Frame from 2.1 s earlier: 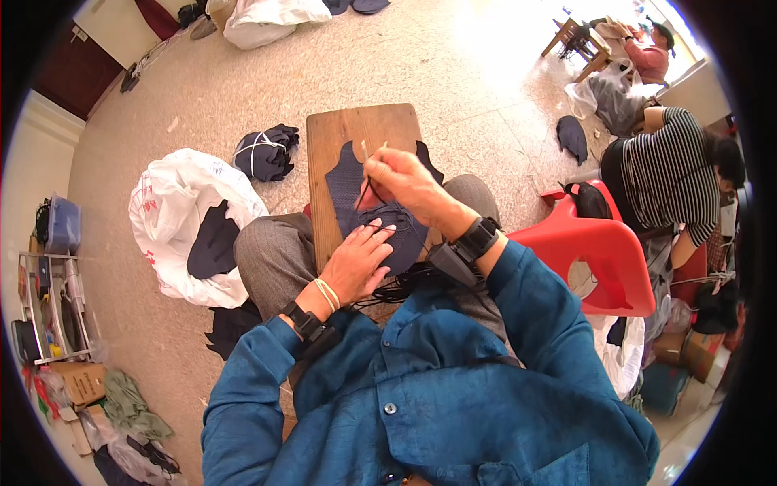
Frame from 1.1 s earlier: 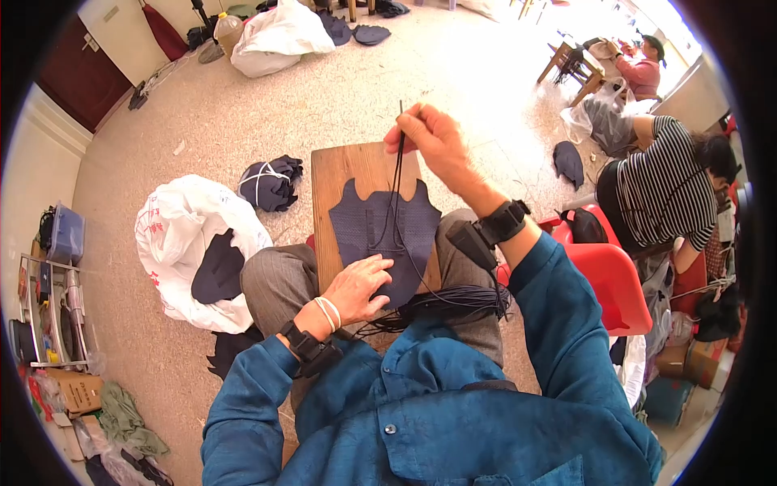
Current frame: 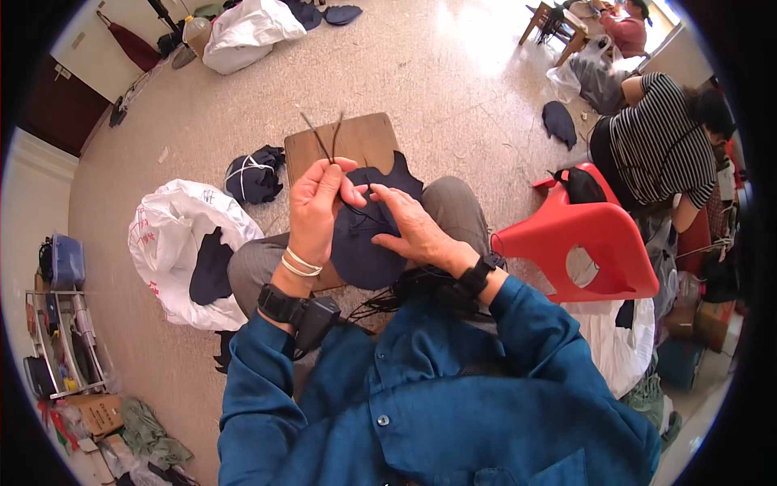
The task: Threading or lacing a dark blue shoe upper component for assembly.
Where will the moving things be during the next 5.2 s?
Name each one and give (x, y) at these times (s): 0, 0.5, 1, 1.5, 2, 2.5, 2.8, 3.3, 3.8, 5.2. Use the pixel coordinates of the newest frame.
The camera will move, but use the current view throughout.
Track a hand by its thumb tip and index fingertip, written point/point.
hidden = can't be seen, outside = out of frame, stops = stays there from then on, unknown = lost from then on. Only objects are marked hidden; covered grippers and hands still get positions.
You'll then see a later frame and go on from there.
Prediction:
dark blue shoe upper: (368, 228) (365, 228) (365, 227) (366, 234) (363, 233) (361, 236) (360, 241) (351, 232) (356, 230) (361, 227)
dark shoelace: (352, 207) (341, 228) (343, 237) (353, 229) (346, 227) (353, 208) (360, 207) (356, 204) (339, 213) (370, 204)
left hand: (339, 167)/(357, 168) (317, 191)/(334, 191) (315, 209)/(327, 207) (316, 182)/(330, 181) (323, 217)/(336, 218) (344, 169)/(363, 173) (361, 166)/(376, 171) (367, 266)/(364, 249) (372, 277)/(374, 253) (372, 274)/(363, 237)
right hand: (378, 240)/(376, 187) (391, 223)/(384, 209) (379, 227)/(379, 223) (372, 235)/(374, 228) (372, 215)/(373, 213) (370, 245)/(361, 216) (362, 240)/(355, 219) (342, 196)/(340, 211) (310, 169)/(313, 193) (377, 129)/(379, 154)

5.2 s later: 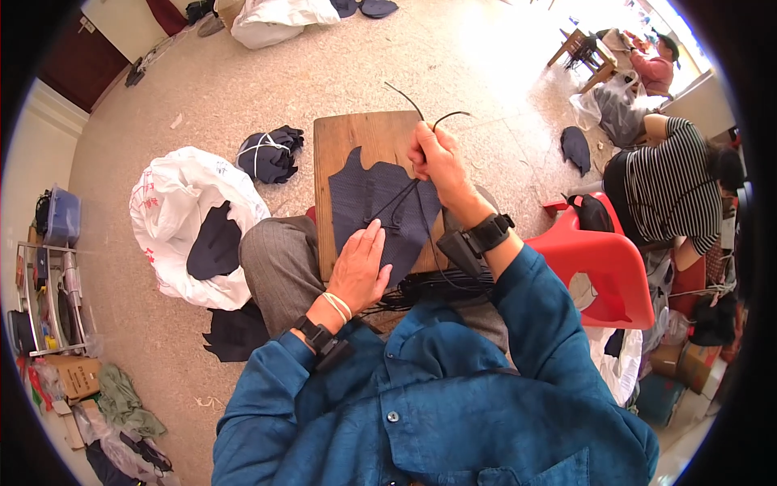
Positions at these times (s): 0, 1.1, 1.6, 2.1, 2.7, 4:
dark shoelace: (401, 197) (389, 191) (373, 212) (373, 212) (368, 210) (372, 183)
left hand: (387, 268)/(384, 229) (389, 182)/(394, 185) (363, 223)/(362, 212) (363, 227)/(360, 218) (362, 226)/(361, 202) (377, 168)/(374, 142)
right hand: (420, 122)/(417, 148) (393, 196)/(384, 178) (380, 213)/(382, 209) (385, 212)/(388, 208) (374, 189)/(370, 192) (361, 195)/(359, 186)

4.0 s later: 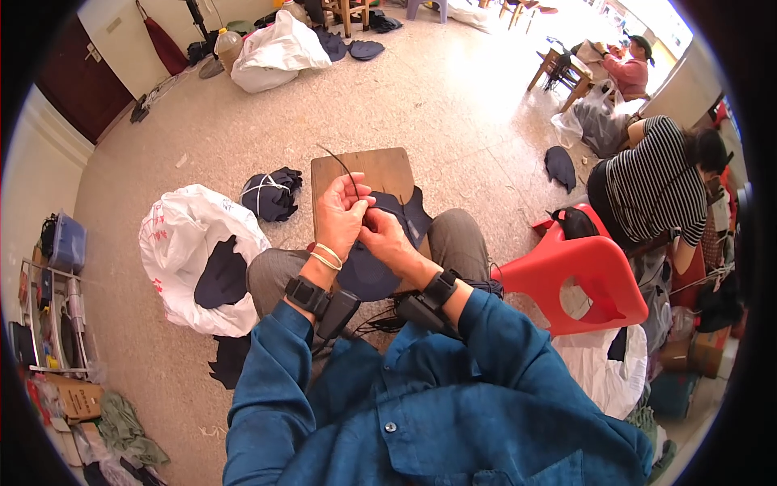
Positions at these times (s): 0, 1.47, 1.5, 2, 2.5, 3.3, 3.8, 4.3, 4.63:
dark blue shoe upper: (370, 253) (374, 240) (373, 240) (377, 243) (367, 237) stops
dark shoelace: (362, 213) (377, 197) (376, 196) (373, 198) (368, 197) (365, 197) (374, 203) stops
left hand: (365, 199)/(362, 177) (378, 243)/(359, 215) (379, 235)/(361, 209) (379, 176)/(389, 175) (366, 155)/(369, 155) (366, 157)/(365, 157) (366, 157)/(366, 158) stops
right hand: (353, 224)/(351, 216) (379, 149)/(368, 156) (379, 150)/(368, 157) (391, 151)/(372, 150) (395, 230)/(389, 226) (369, 213)/(372, 207) (371, 183)/(373, 181) stops

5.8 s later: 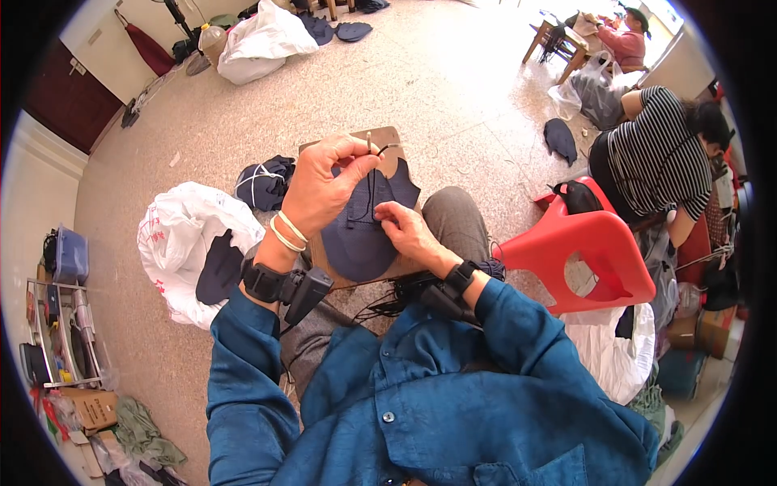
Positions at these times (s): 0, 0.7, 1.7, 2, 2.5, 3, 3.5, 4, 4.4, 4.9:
dark blue shoe upper: (359, 226) (364, 252) (361, 258) (361, 254) (352, 243) (357, 246) stops
dark shoelace: (370, 192) (360, 213) (370, 225) (363, 219) (373, 229) (369, 242) (358, 247) (355, 248) stops
left hand: (369, 162)/(372, 159) (359, 180)/(360, 175) (377, 191)/(377, 189) (365, 183)/(371, 179) (303, 188)/(306, 180) (289, 246)/(297, 237) (330, 255)/(327, 253) stops
right hand: (382, 221)/(377, 209) (383, 247)/(378, 228) (378, 232)/(368, 229) (378, 223)/(365, 221) (374, 205)/(366, 202) (448, 182)/(436, 179) (372, 230)/(370, 228) (368, 230)/(364, 225) (366, 232)/(362, 230) (361, 234)/(361, 231)

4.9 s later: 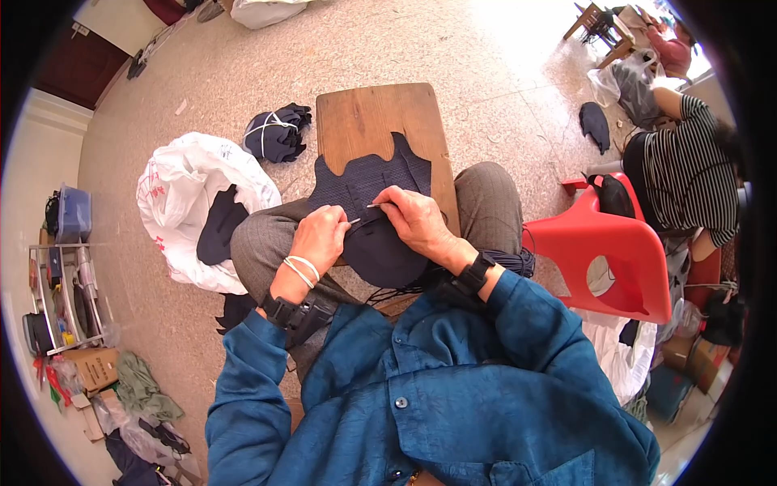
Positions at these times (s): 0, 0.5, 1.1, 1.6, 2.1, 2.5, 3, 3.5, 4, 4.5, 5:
right hand: (383, 205)/(383, 201) (383, 205)/(382, 202) (370, 224)/(367, 220) (376, 210)/(371, 207) (376, 204)/(373, 203) (393, 180)/(387, 174) (391, 196)/(378, 196) (390, 195)/(378, 193) (395, 234)/(380, 225) (396, 217)/(382, 206) (377, 222)/(369, 203)

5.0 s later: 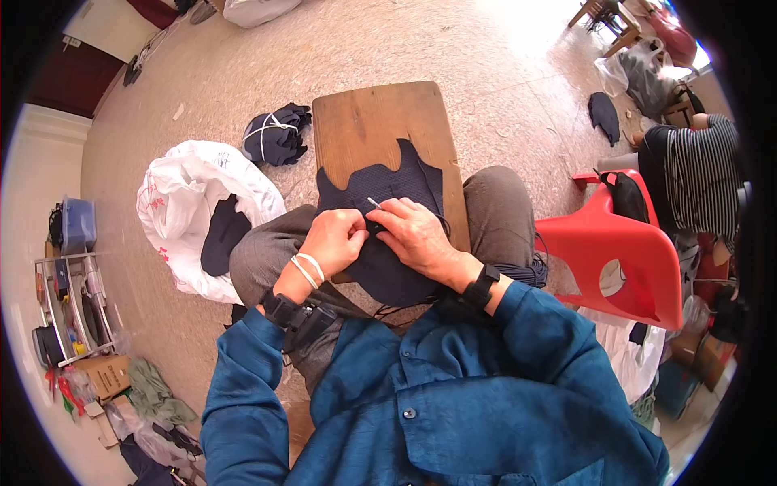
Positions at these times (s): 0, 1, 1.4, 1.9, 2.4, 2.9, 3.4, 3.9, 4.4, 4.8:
dark blue shoe upper: (382, 231) (391, 231) (394, 233) (395, 236) (396, 234) (396, 233) (396, 234) (395, 234) (393, 237) (390, 246)
dark shoelace: (373, 224) (392, 229) (403, 225) (407, 230) (412, 225) (412, 224) (416, 225) (409, 222) (420, 233) (418, 247)
left hand: (363, 231)/(356, 229) (358, 232)/(354, 233) (390, 227)/(387, 217) (396, 235)/(393, 218) (400, 236)/(401, 217) (402, 234)/(401, 216) (402, 232)/(402, 216) (403, 229)/(403, 218) (371, 226)/(371, 219) (381, 231)/(377, 212)
right hand: (383, 234)/(374, 215) (427, 209)/(429, 207) (428, 216)/(430, 212) (429, 223)/(433, 222) (428, 221)/(431, 219) (426, 218)/(428, 216) (432, 215)/(435, 216) (425, 224)/(420, 218) (456, 197)/(455, 203) (458, 198)/(453, 201)

